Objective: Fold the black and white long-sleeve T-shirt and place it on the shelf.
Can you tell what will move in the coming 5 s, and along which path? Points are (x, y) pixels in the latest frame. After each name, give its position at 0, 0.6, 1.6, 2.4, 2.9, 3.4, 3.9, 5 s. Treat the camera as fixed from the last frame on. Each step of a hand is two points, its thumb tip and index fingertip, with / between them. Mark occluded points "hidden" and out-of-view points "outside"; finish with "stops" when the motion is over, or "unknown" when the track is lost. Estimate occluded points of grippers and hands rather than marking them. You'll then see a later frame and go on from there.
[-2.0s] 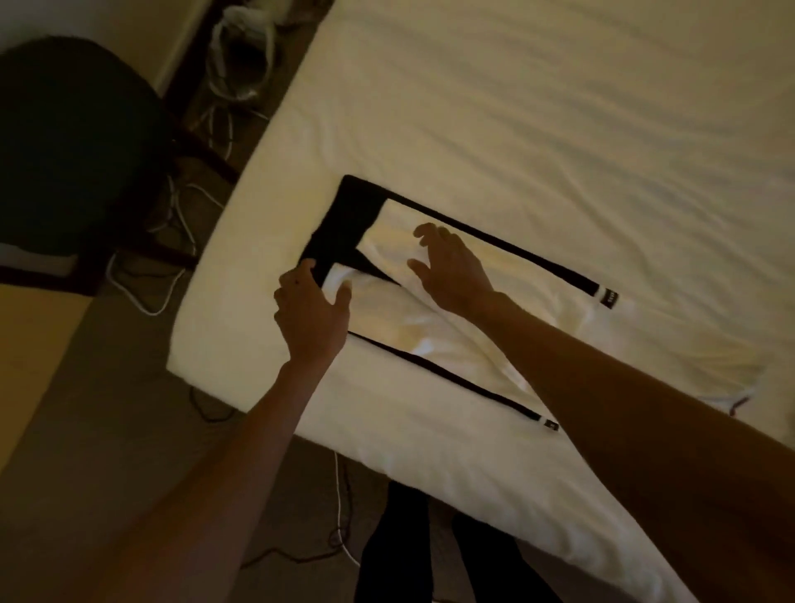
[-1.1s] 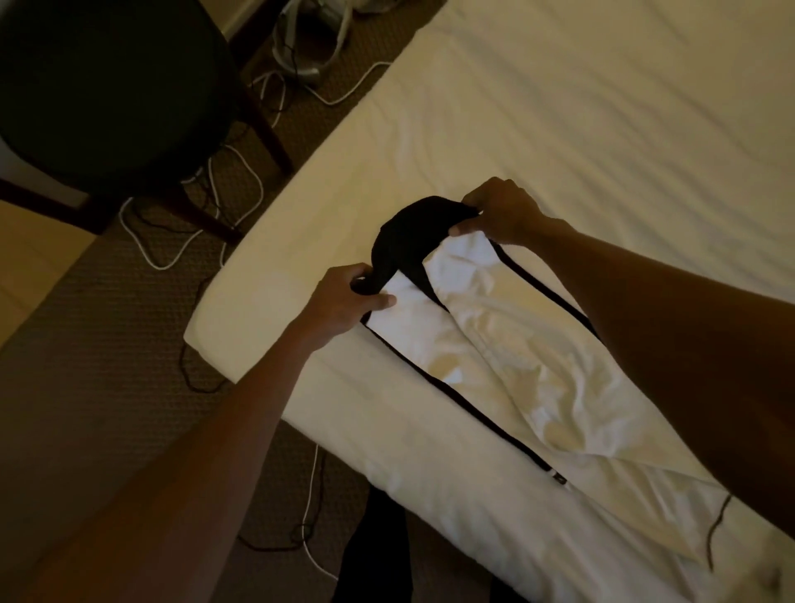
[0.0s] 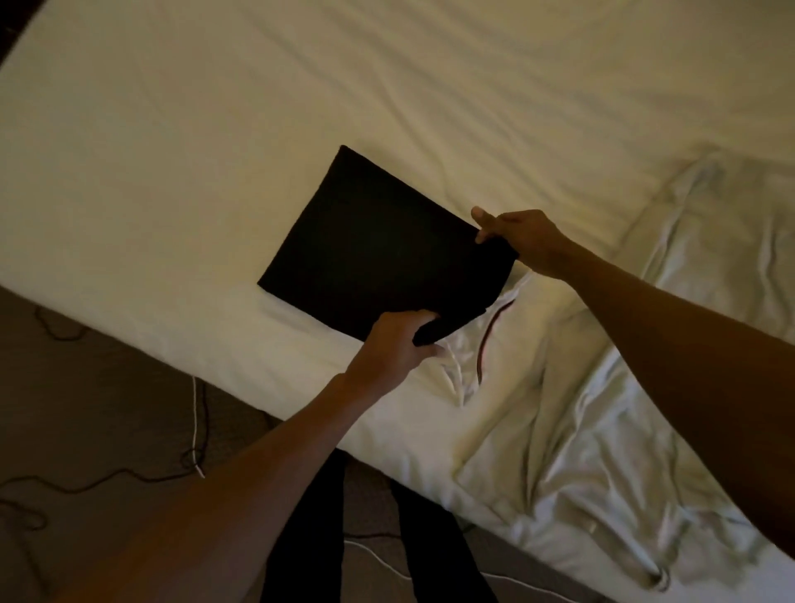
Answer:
black and white long-sleeve T-shirt: (385, 249) (404, 263) (403, 263) hidden hidden hidden hidden hidden
left hand: (449, 350)/(440, 326) (476, 366)/(477, 361) (458, 376)/(472, 359) unknown
right hand: (476, 210)/(478, 241) (516, 267)/(528, 255) (512, 266)/(516, 258) outside unknown

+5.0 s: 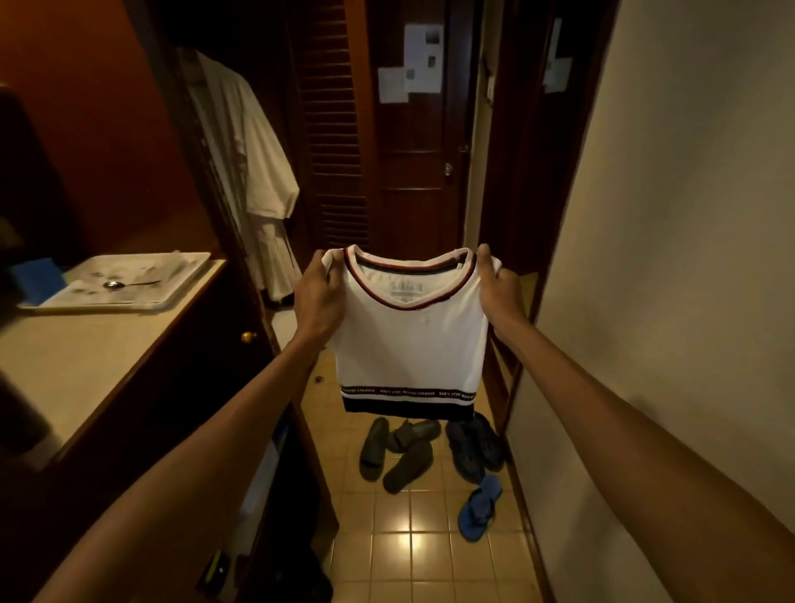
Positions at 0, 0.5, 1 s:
black and white long-sleeve T-shirt: (409, 336) (402, 241) (342, 197)
left hand: (338, 252)/(346, 264) (349, 192)/(357, 201) (293, 156)/(300, 163)
right hand: (480, 250)/(481, 288) (444, 178)/(434, 203) (372, 143)/(368, 165)

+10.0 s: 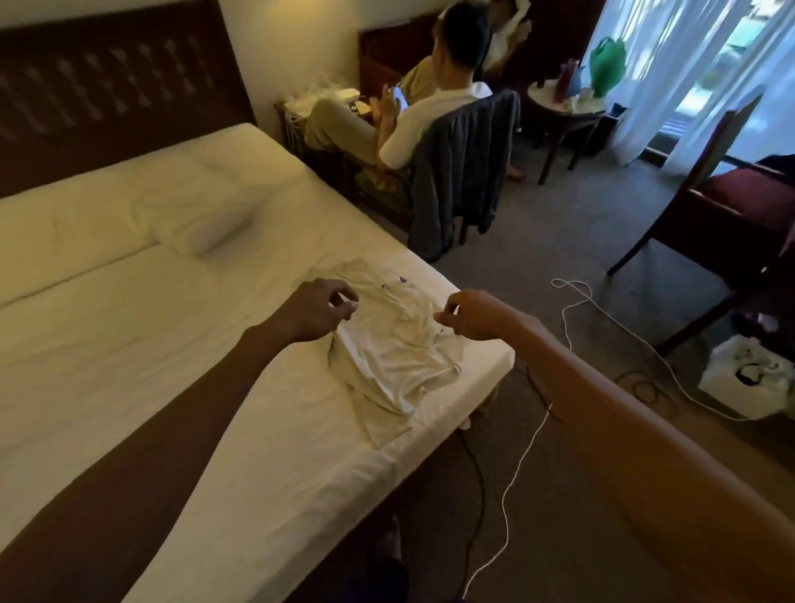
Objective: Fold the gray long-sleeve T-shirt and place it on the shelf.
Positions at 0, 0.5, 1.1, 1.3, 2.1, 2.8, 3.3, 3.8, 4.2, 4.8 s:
gray long-sleeve T-shirt: (391, 346) (391, 346) (391, 346) (391, 346) (370, 308) (282, 240) (38, 200) outside (51, 202) (169, 190)
left hand: (354, 304)/(355, 304) (344, 243)/(341, 246) (318, 264)/(312, 267) (312, 266)/(301, 266) (303, 255)/(297, 256) (168, 195)/(175, 210) outside outside outside outside
right hand: (434, 315)/(447, 321) (394, 247)/(405, 254) (356, 260)/(365, 258) (349, 263)/(353, 253) (339, 247)/(341, 247) (265, 160)/(287, 176) (93, 132)/(117, 138) (24, 115)/(53, 127) (12, 68)/(61, 96) (71, 20)/(64, 48)

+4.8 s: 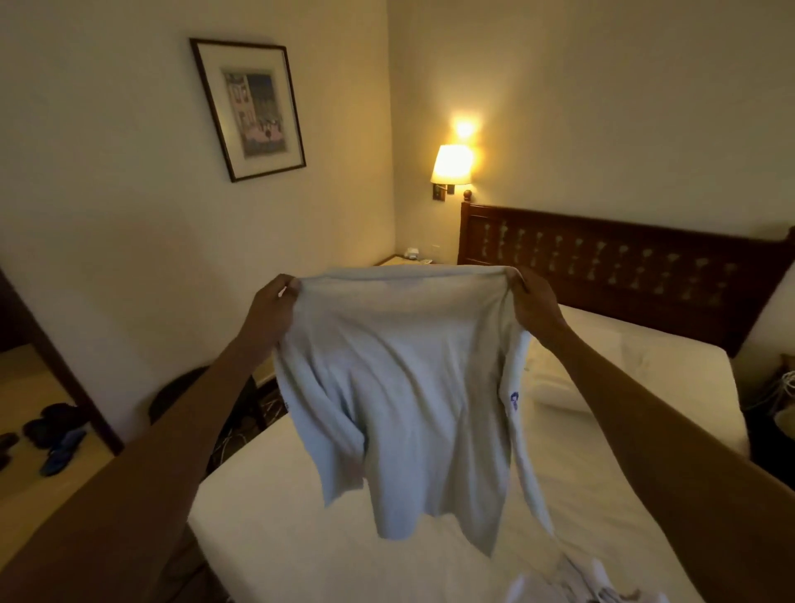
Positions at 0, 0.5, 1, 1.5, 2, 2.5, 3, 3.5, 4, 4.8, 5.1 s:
gray long-sleeve T-shirt: (410, 392) (396, 503) outside (397, 534) (348, 490) (326, 491) (327, 499) (328, 496) (328, 507) (312, 507) (313, 507)
left hand: (296, 280)/(304, 294) (329, 340)/(340, 353) (368, 417)/(389, 415) (305, 462)/(309, 473) (271, 443)/(275, 450) (244, 461)/(248, 466) (244, 471)/(241, 479) (287, 562)/(283, 555) (215, 578)/(214, 577) (207, 578)/(209, 575) (186, 601)/(188, 581)
right hand: (512, 270)/(501, 278) (597, 315)/(588, 335) (625, 350)/(630, 355) (429, 389)/(430, 399) (358, 392)/(361, 396) (318, 408)/(323, 410) (323, 458)/(325, 454) (303, 551)/(306, 556) (311, 594)/(329, 572) (315, 591)/(335, 580) (315, 591)/(333, 582)

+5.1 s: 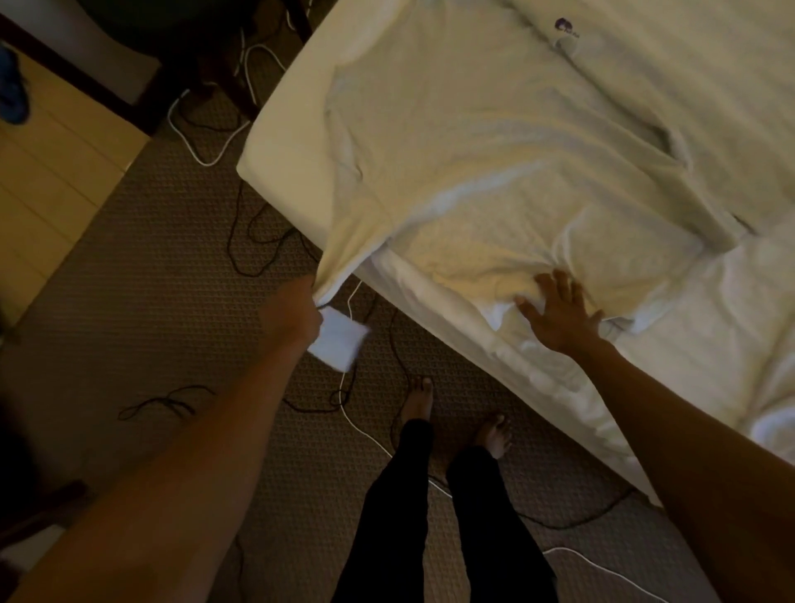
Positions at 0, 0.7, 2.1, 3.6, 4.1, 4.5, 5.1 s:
gray long-sleeve T-shirt: (509, 174) (512, 191) (514, 194) (498, 202) (498, 202) (498, 202) (502, 163)
left hand: (324, 310)/(312, 284) (524, 327)/(509, 338) (696, 105)/(688, 115) (721, 125)/(738, 101) (539, 91)/(547, 72) outside outside
right hand: (520, 296)/(535, 280) (587, 350)/(594, 355) (778, 169)/(775, 188) outside (636, 130)/(641, 124) outside outside

